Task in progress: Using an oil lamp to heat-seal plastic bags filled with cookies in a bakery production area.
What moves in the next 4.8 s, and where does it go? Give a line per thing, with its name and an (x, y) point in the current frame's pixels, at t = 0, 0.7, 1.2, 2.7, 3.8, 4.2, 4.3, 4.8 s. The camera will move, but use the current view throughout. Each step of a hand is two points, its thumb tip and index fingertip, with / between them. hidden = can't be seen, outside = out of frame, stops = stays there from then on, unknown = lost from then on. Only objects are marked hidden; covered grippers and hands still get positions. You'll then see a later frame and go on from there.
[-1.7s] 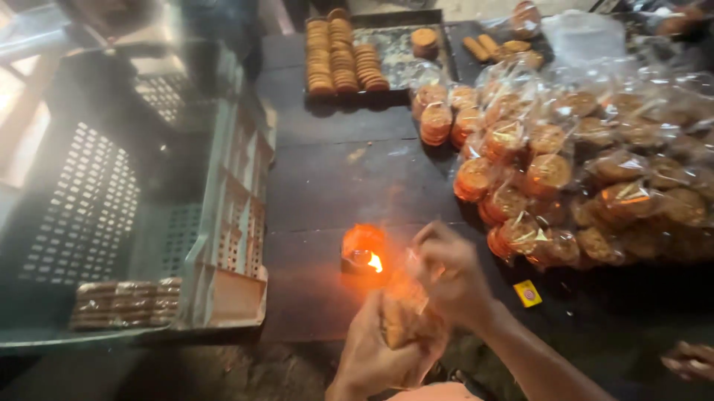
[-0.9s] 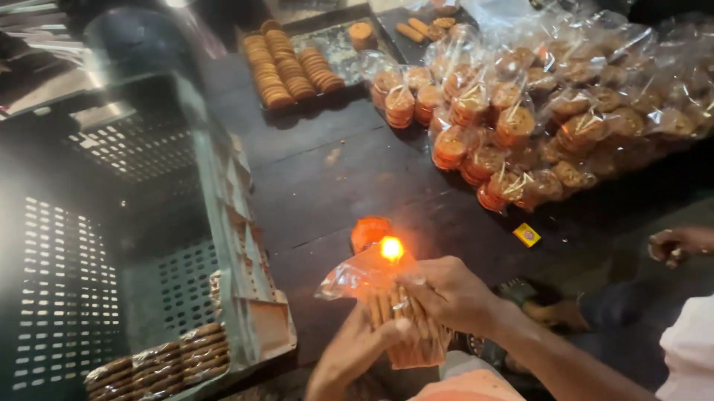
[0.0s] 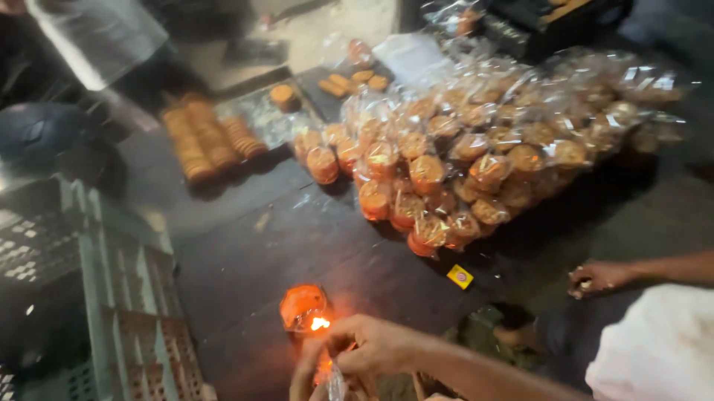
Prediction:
clear plastic bag of round cookies: (351, 384) (325, 398) (353, 377) (362, 374) outside outside (351, 386) (324, 372)
left hand: (332, 373)/(328, 354) (311, 370)/(314, 347) (335, 335)/(332, 322) (331, 344)/(337, 350) outside/(261, 389) (327, 366)/(342, 359) (312, 366)/(322, 362) (331, 370)/(300, 335)
right hand: (339, 361)/(334, 359) (331, 364)/(320, 363) (357, 359)/(347, 357) (338, 335)/(338, 342) (345, 396)/(342, 362) (362, 383)/(350, 367) (348, 359)/(338, 356) (360, 391)/(342, 332)

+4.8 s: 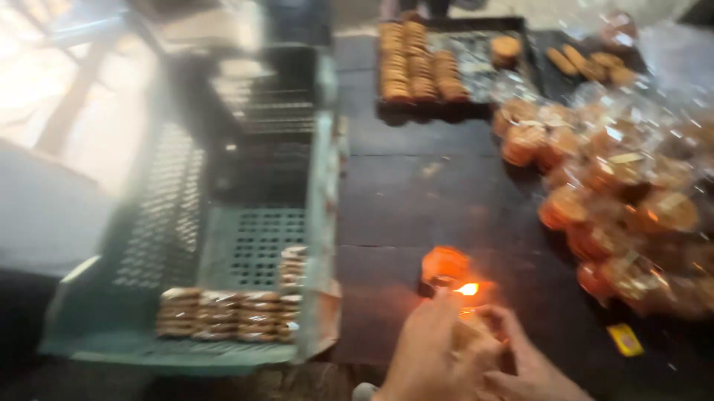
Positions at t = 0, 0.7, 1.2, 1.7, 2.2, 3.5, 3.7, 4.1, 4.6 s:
clear plastic bag of round cookies: (477, 340) (250, 277) hidden hidden hidden (255, 272) stops
clear plastic bag of round cookies: (611, 162) (611, 162) (611, 162) (612, 156) (610, 156) outside (536, 368) (528, 369) (558, 334)
left hand: (493, 344)/(463, 291) (177, 303)/(144, 291) unknown
right hand: (481, 375)/(479, 311) (275, 294)/(253, 248) (311, 283)/(291, 236) (660, 112)/(659, 109) (616, 113)/(621, 119) (592, 375)/(570, 391) (560, 330)/(553, 343) (545, 313)/(545, 329) (583, 326)/(571, 318)

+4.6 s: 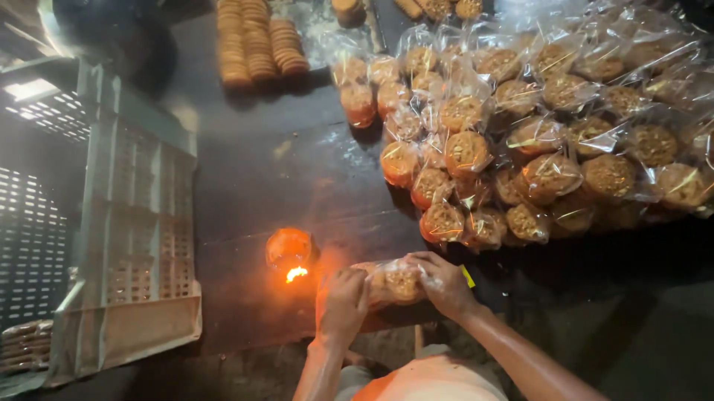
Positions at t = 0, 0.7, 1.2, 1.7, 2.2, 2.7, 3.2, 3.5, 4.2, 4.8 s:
clear plastic bag of round cookies: (388, 283) (379, 303) (304, 310) (311, 301) (308, 308) (312, 290) (231, 331) (251, 329) (254, 321) (237, 355)
left hand: (367, 283)/(366, 281) (359, 314)/(358, 289) (271, 283)/(278, 294) (271, 280)/(272, 292) (278, 304)/(264, 298) (320, 328)/(302, 271) (220, 345)/(190, 280) (265, 345)/(268, 296) (251, 320)/(245, 276) (241, 312)/(259, 317)
right hand: (418, 270)/(411, 264) (403, 299)/(394, 282) (325, 271)/(331, 272) (329, 250)/(338, 257) (325, 264)/(334, 268) (325, 259)/(333, 264) (268, 295)/(274, 302) (248, 263)/(260, 267) (258, 275)/(262, 289) (228, 318)/(249, 300)

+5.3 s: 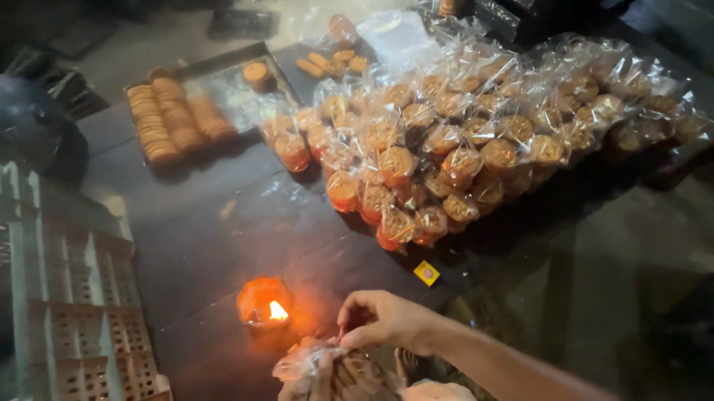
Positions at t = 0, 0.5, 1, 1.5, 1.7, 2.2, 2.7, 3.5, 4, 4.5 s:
clear plastic bag of round cookies: (348, 376) (372, 362) (295, 398) outside (336, 397) (355, 380) (328, 376) outside (313, 375) (324, 366)
left hand: (331, 365)/(332, 352) (331, 325)/(341, 315) (281, 334)/(286, 330) (296, 366)/(301, 368) (305, 349)/(313, 358) (318, 337)/(309, 343) (295, 334)/(301, 339) (253, 361)/(262, 351) (296, 347)/(306, 334) (293, 337)/(297, 320)
right hand: (349, 347)/(340, 337) (362, 331)/(352, 330) (306, 366)/(296, 362) (303, 369)/(296, 367) (318, 346)/(317, 341) (327, 348)/(332, 356) (308, 325)/(310, 333) outside/(257, 363) (323, 357)/(311, 349) (319, 329)/(306, 339)

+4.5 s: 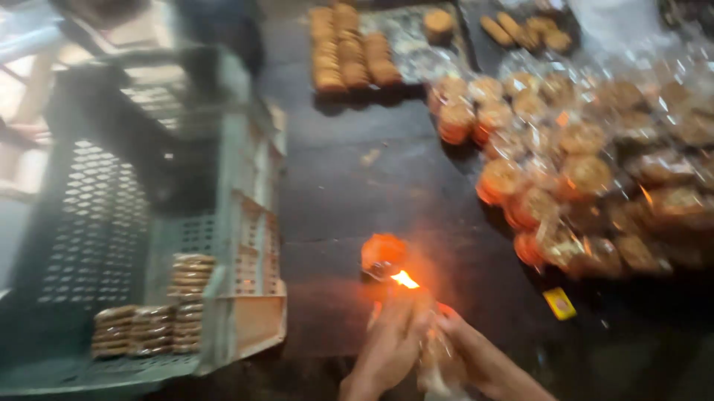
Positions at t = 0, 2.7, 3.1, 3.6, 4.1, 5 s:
clear plastic bag of round cookies: (435, 351) hidden hidden hidden hidden (153, 279)
clear plastic bag of round cookies: hidden (549, 88) (521, 156) (498, 313) (477, 304) (455, 340)
left hand: (420, 311)/(421, 293) (497, 229)/(468, 190) (507, 154)/(508, 139) (506, 306)/(501, 302) (453, 304)/(461, 293) (419, 324)/(409, 302)
right hand: (438, 312)/(414, 313) (555, 46)/(560, 41) (506, 117)/(508, 112) (498, 324)/(488, 256) (488, 296)/(474, 284) (469, 301)/(478, 306)

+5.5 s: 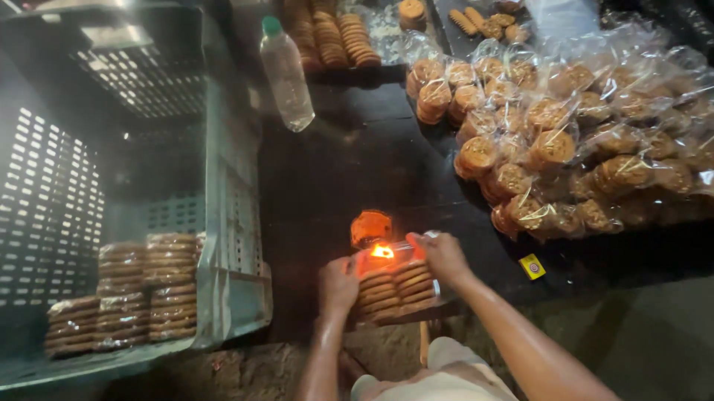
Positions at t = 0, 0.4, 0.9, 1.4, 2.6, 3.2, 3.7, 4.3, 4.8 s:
clear plastic bag of round cookies: (394, 287) (393, 290) (452, 269) (447, 298) (442, 296) (427, 325) (447, 329) (464, 322) (399, 338)
left hand: (358, 256)/(354, 269) (347, 275)/(347, 286) (489, 284)/(442, 248) (423, 282)/(424, 273) (445, 309)/(419, 275) (422, 293)/(435, 280) (456, 317)/(447, 290) (438, 285)/(438, 269) (400, 285)/(407, 286)
right hand: (412, 239)/(417, 250) (416, 240)/(429, 248) (456, 240)/(459, 240) (474, 262)/(474, 260) (458, 267)/(432, 254) (435, 287)/(430, 289) (441, 296)/(432, 297) (455, 291)/(441, 290) (419, 311)/(407, 307)

